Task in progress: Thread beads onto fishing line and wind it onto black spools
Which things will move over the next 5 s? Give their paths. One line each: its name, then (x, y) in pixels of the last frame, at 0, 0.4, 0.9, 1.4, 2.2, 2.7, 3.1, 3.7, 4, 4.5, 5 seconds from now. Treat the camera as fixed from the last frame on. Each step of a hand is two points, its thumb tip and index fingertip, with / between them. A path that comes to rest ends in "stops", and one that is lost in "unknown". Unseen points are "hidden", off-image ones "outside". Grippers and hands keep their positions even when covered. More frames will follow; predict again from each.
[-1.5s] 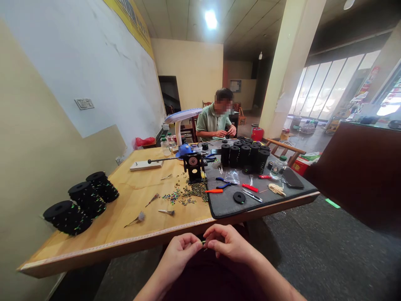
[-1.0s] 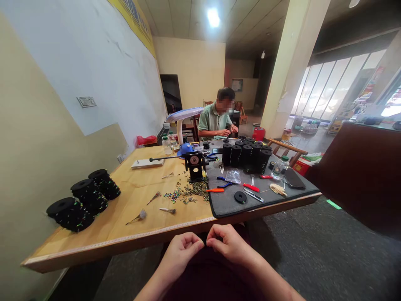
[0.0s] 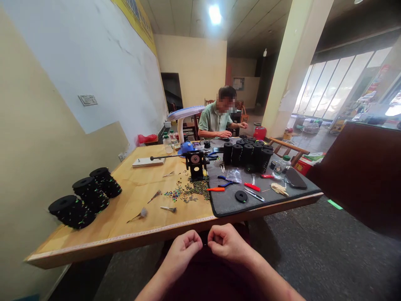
black foam spool: (241, 196) (241, 196) (241, 196) (241, 196) (234, 195) (212, 214) (196, 225) (190, 223) (195, 222) (198, 222) (194, 232)
fishing line with beads: (205, 244) (205, 241) (206, 235) (201, 249) hidden hidden hidden hidden hidden hidden hidden
left hand: (203, 243)/(199, 249) (196, 229)/(196, 245) (202, 238)/(202, 235) (202, 245)/(196, 253) (194, 265)/(199, 269) (208, 224)/(205, 210) (197, 218)/(196, 215) (191, 222)/(189, 217) (196, 222)/(190, 218) (199, 228)/(197, 224) (192, 242)/(192, 214)
right hand: (213, 245)/(210, 248) (213, 229)/(208, 236) (210, 229)/(203, 232) (232, 208)/(230, 207) (234, 194)/(239, 193) (216, 208)/(217, 208) (206, 233)/(211, 239) unknown

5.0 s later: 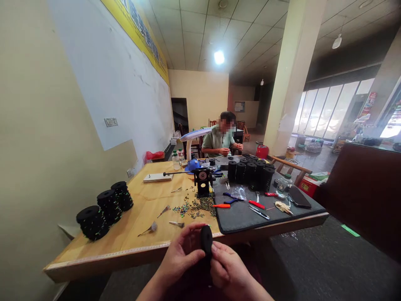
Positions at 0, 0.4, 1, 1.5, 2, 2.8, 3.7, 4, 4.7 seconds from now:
black foam spool: (206, 240) (203, 233) (202, 229) (205, 250) (203, 234) (205, 250) (207, 256) (212, 254) (205, 253)
left hand: (204, 250)/(203, 225) (203, 242)/(202, 223) (202, 233)/(200, 220) (201, 262)/(207, 243) (202, 236)/(199, 225) (211, 236)/(205, 242) (210, 246)/(210, 252) (213, 249)/(207, 254) (204, 248)/(206, 244)
right hand: (212, 244)/(207, 252) (207, 247)/(207, 258) (208, 249)/(211, 259) (210, 238)/(213, 245) (207, 237)/(210, 246) (212, 243)/(212, 249) (214, 259)/(212, 257) (211, 259)/(210, 256) (213, 245)/(214, 253)

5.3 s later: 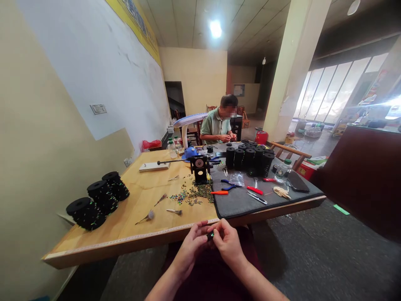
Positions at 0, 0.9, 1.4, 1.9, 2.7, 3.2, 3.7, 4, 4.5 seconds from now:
black foam spool: (207, 238) (207, 244) (208, 245) (209, 247) (209, 248) (211, 251) (211, 251) (208, 247) (180, 250)
left hand: (207, 235)/(208, 224) (206, 245)/(209, 233) (209, 242)/(211, 233) (211, 245)/(212, 235) (210, 243)/(212, 234) (211, 249)/(213, 241) (210, 244)/(211, 239) (206, 242)/(205, 237) (176, 245)/(178, 240)
right hand: (212, 229)/(212, 234) (211, 230)/(212, 236) (213, 235)/(211, 240) (212, 236)/(212, 242) (212, 235)/(214, 242) (210, 239)/(213, 244) (214, 230)/(215, 238) (221, 221)/(221, 229) (195, 211)/(192, 211)

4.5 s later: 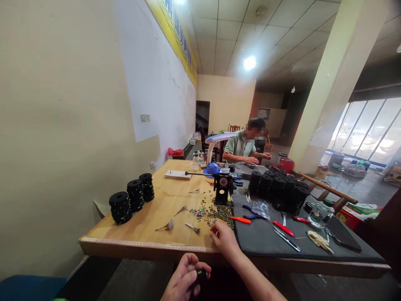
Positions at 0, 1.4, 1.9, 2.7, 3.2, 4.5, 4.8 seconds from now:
black foam spool: (199, 278) (198, 277) (199, 282) (198, 283) (198, 286) (203, 288) (202, 288)
left hand: (196, 270)/(197, 263) (196, 274)/(198, 260) (202, 279)/(202, 261) (201, 280)/(203, 262) (202, 285)/(204, 263) stops
right hand: (214, 234)/(211, 233) (208, 266)/(207, 272) (207, 271)/(205, 277) (208, 273)/(207, 280) (209, 274)/(207, 283) (211, 269)/(209, 274) (210, 271)/(210, 278)

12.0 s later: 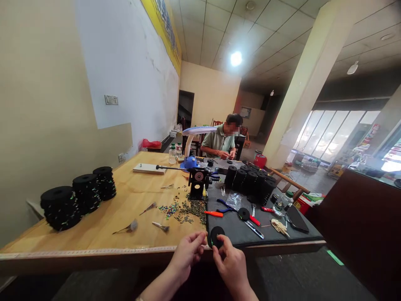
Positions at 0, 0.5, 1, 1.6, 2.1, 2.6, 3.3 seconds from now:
black foam spool: (217, 237) (220, 233) (232, 227) stops
left hand: (208, 233)/(208, 238) (206, 232)/(202, 241) (136, 260)/(136, 265) (163, 268)/(161, 284) (167, 262)/(159, 279) (170, 266)/(167, 279) (176, 262)/(171, 276)
right hand: (215, 246)/(217, 238) (220, 235)/(222, 233) (233, 224)/(234, 230) (159, 277)/(159, 269) (188, 255)/(186, 249) (164, 275)/(166, 274) (170, 269)/(171, 265)

